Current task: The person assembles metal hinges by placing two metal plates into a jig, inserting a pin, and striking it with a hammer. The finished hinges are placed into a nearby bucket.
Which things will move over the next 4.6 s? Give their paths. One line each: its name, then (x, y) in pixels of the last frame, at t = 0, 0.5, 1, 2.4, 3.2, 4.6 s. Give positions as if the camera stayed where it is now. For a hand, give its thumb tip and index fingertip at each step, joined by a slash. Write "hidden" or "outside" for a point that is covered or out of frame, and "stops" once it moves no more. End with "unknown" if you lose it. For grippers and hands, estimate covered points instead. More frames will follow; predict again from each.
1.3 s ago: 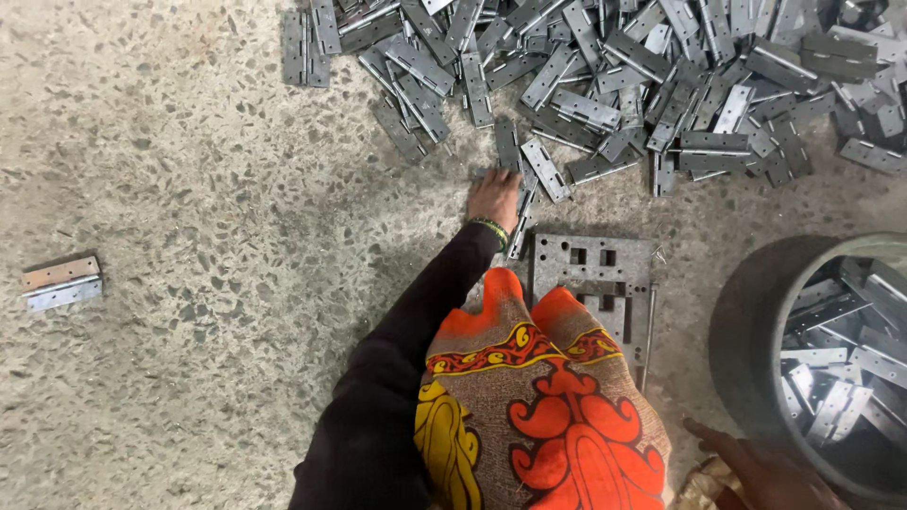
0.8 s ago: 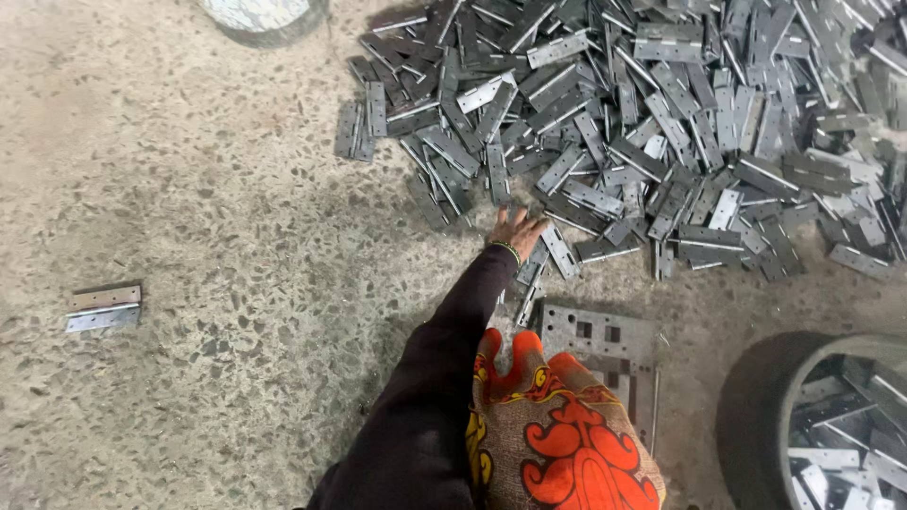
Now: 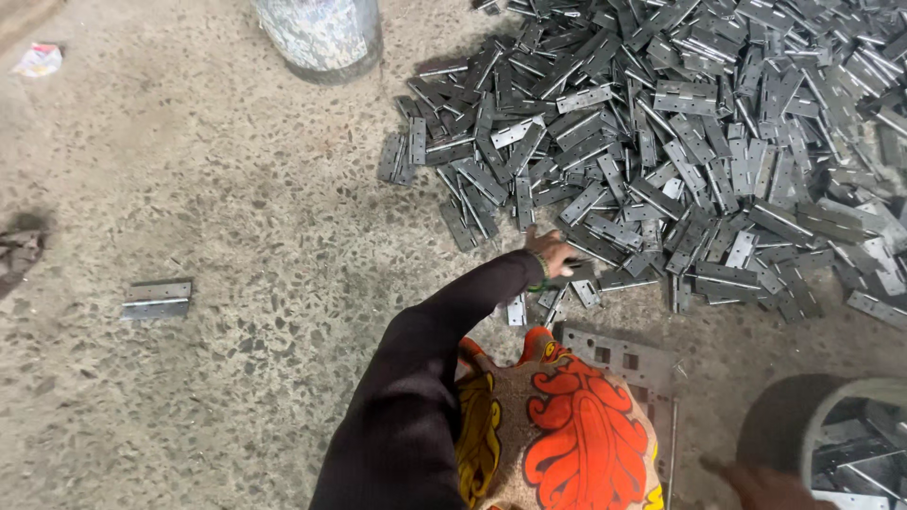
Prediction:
steel butt hinge: hidden hidden hidden (877, 280) (883, 305) (697, 359)
left hand: (567, 277)/(570, 267) outside/(876, 171) (902, 282)/(859, 229) (873, 304)/(873, 274) (872, 289)/(888, 268) (830, 282)/(836, 252)
right hand: (830, 270)/(848, 211) (770, 158)/(708, 134) (779, 315)/(741, 319) (855, 334)/(808, 334) outside/(867, 318) (696, 371)/(710, 379)

